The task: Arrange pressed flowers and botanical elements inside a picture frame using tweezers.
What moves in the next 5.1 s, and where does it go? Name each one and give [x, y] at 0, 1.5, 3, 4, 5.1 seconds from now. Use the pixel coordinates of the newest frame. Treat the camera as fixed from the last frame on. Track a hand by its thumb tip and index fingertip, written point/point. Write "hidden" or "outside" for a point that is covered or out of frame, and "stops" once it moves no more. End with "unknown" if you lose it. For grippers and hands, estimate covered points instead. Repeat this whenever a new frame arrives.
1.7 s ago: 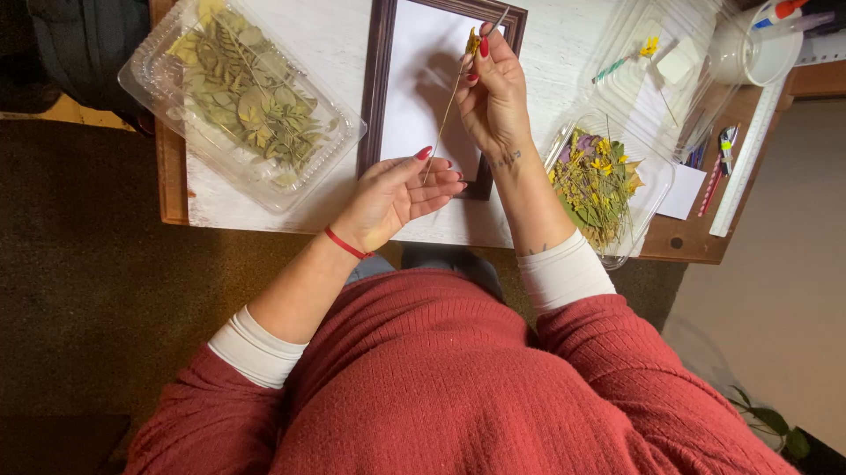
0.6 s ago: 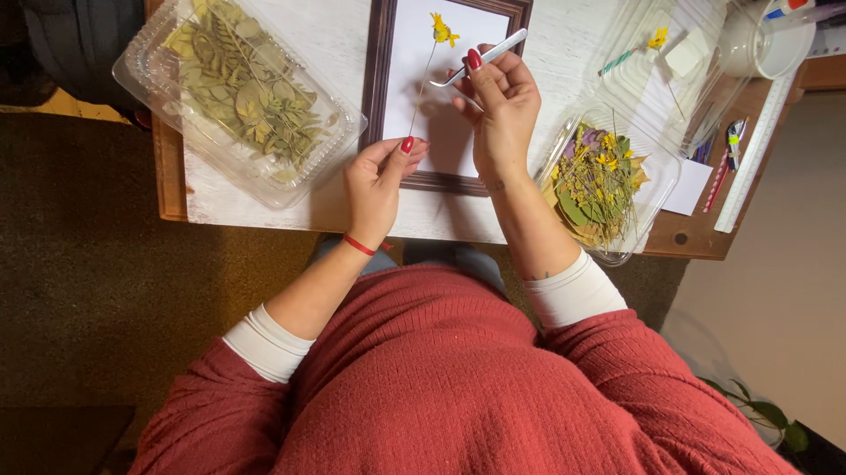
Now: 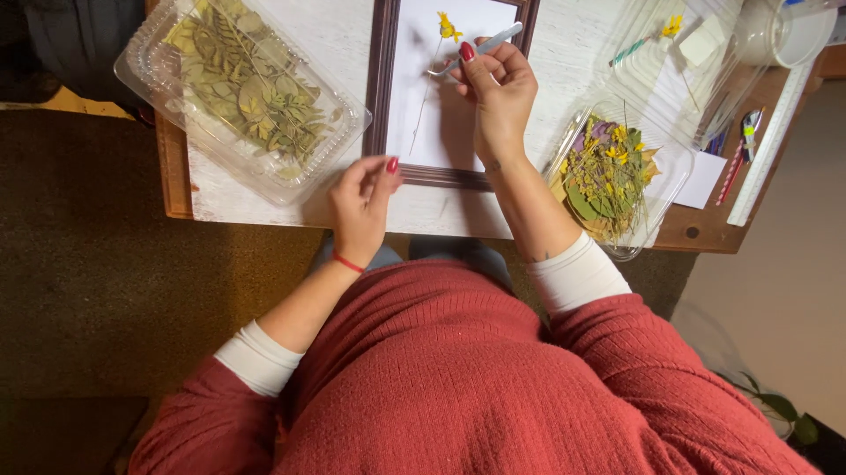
metal tweezers: [478, 50] [452, 56] [710, 66] hidden [560, 107]
pressed yellow flower with long stem: [432, 75] [406, 87] stops
pressed yellow flower with long stem: [679, 63] [679, 63] hidden hidden [541, 87]
left hand: [392, 169]/[395, 159] [421, 206]/[402, 152] [422, 201]/[409, 164] [423, 202]/[411, 168] [423, 202]/[417, 176]
right hand: [470, 52]/[475, 47] [442, 58]/[446, 55] [738, 71]/[750, 72] [741, 69]/[747, 74] [553, 107]/[553, 103]

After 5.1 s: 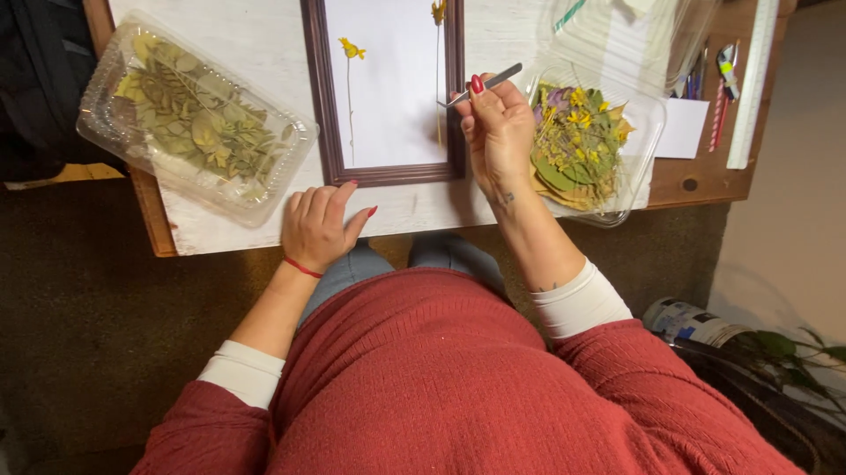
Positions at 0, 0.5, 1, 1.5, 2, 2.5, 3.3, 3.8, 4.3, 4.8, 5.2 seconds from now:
metal tweezers: [484, 84] [421, 107] [440, 95] [426, 88] [426, 79] [410, 72] [416, 76] stops
pressed yellow flower with long stem: [438, 69] [392, 87] [382, 90] [379, 92] [386, 94] [373, 91] [378, 93] [375, 93] [385, 91] stops
left hand: [368, 207]/[353, 182] [377, 165]/[393, 170] [377, 166]/[376, 165] [375, 168]/[375, 168] [365, 172]/[361, 160] [381, 189]/[372, 155] [400, 196]/[381, 148] stops
right hand: [476, 86]/[477, 82] [420, 108]/[417, 105] [434, 99]/[438, 86] [418, 91]/[424, 79] [418, 81]/[425, 73] [402, 71]/[405, 71] [405, 77]/[409, 76] [401, 80]/[404, 80] [409, 72]/[414, 68] stops

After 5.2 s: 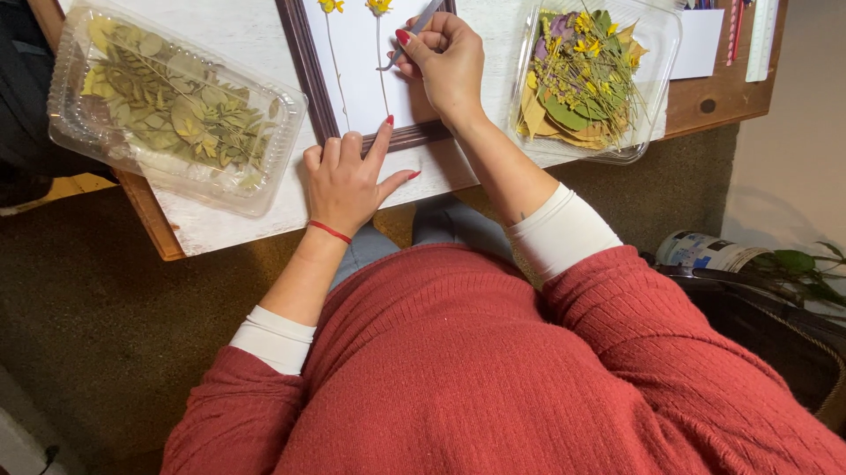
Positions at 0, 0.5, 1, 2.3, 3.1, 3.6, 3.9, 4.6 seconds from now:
metal tweezers: [414, 30] [409, 28] [374, 63] [746, 51] [679, 89] [692, 100] [711, 92] [674, 63]
left hand: [411, 171]/[388, 123] [411, 173]/[387, 124] [410, 173]/[385, 125] [409, 174]/[390, 128] [627, 29]/[646, 11] [619, 36]/[618, 35] [613, 63]/[618, 58] [605, 91]/[608, 84]
right hand: [403, 33]/[408, 27] [404, 25]/[409, 21] [385, 78]/[372, 45] [733, 40]/[736, 33] [667, 103]/[676, 98] [677, 115]/[685, 109] [698, 99]/[699, 94] [664, 73]/[668, 72]

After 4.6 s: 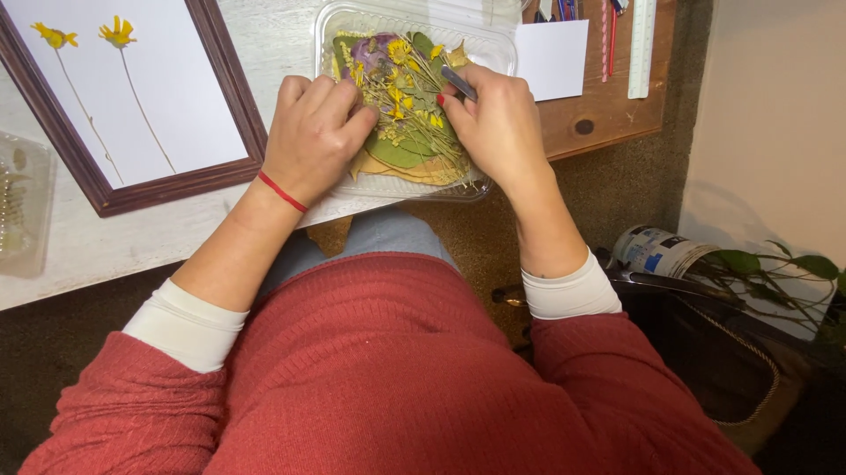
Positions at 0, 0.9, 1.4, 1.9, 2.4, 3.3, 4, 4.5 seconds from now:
metal tweezers: [460, 84] [502, 91] [486, 127] [477, 140] [488, 80] [533, 57] [312, 55] [199, 48]
small pressed yellow flower with thin stem: hidden hidden hidden hidden hidden [501, 64] [320, 75] [253, 71]
left hand: [364, 123]/[367, 116] [356, 130]/[356, 125] [362, 136]/[361, 127] [419, 150]/[432, 117] [435, 162]/[435, 126] [429, 163]/[427, 126] [258, 207]/[254, 202] [172, 193]/[149, 171]
right hand: [448, 97]/[457, 94] [490, 105]/[496, 102] [479, 149]/[490, 143] [463, 155]/[474, 151] [474, 94]/[479, 88] [505, 67]/[505, 66] [285, 83]/[295, 86] [181, 72]/[205, 73]

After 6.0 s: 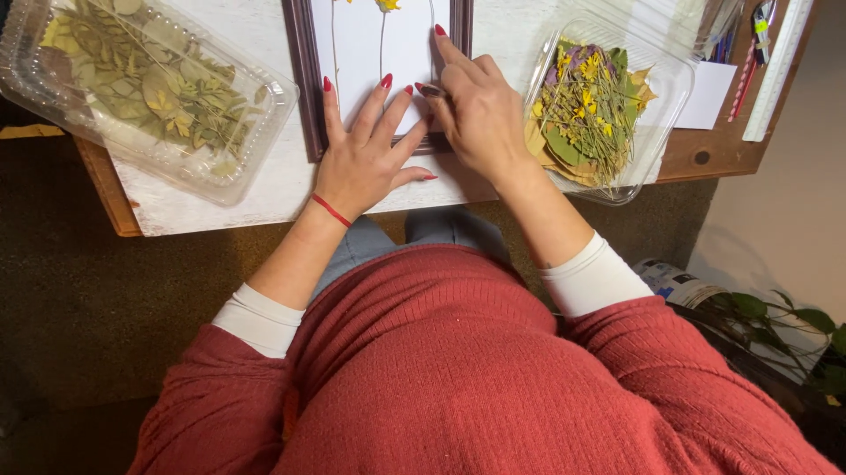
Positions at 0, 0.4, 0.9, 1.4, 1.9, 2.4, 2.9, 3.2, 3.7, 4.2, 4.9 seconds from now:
metal tweezers: [431, 91] [429, 88] [431, 85] [525, 214] [762, 125] [681, 157] [671, 145] [466, 185] [254, 237] [313, 224] [700, 132]
left hand: [432, 174]/[414, 128] [430, 175]/[417, 126] [426, 173]/[419, 124] [435, 162]/[429, 124] [528, 150]/[537, 133] [576, 156]/[570, 152] [457, 186]/[452, 181] [190, 217]/[190, 236] [153, 183]/[165, 173] [200, 179]/[215, 180] [551, 180]/[542, 181]
right hand: [435, 97]/[450, 87] [433, 96]/[445, 84] [436, 94]/[450, 84] [504, 203]/[508, 194] [745, 121]/[744, 119] [659, 165]/[673, 166] [648, 139]/[658, 140] [444, 185]/[452, 177] [264, 230]/[241, 225] [297, 219]/[280, 208] [663, 138]/[676, 132]

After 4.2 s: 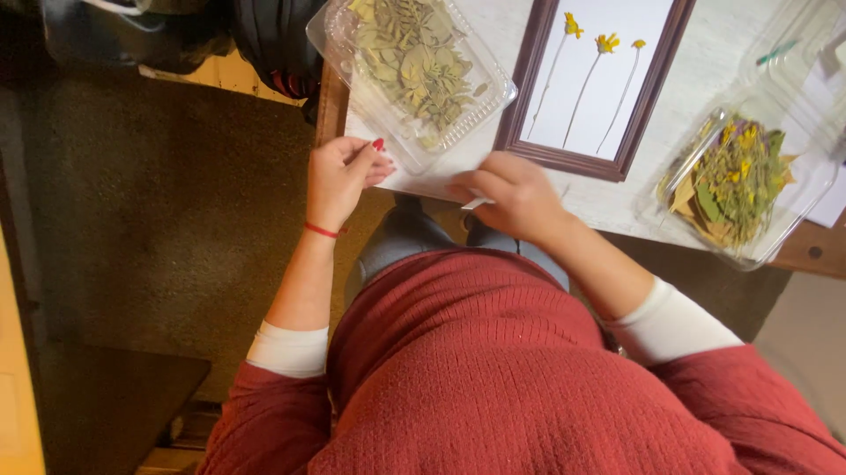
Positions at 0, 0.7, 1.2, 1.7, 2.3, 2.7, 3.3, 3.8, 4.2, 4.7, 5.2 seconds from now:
metal tweezers: [476, 203] [817, 225] [797, 211] [783, 216] [817, 229] [844, 238] outside outside outside outside outside
bunch of dried yellow flower stems: [740, 172] [740, 172] [740, 172] [720, 175] [731, 175] [751, 174] outside outside outside [839, 57] outside
left hand: [375, 146]/[380, 152] [684, 226]/[670, 225] [704, 248]/[690, 250] [710, 247]/[697, 249] [711, 203]/[690, 190] [731, 216]/[711, 215] outside outside outside outside/[841, 109] outside
right hand: [460, 197]/[457, 182] [778, 222]/[791, 220] [771, 215]/[782, 211] [750, 222]/[772, 218] [779, 228]/[778, 225] [797, 231]/[797, 228] outside outside outside outside outside

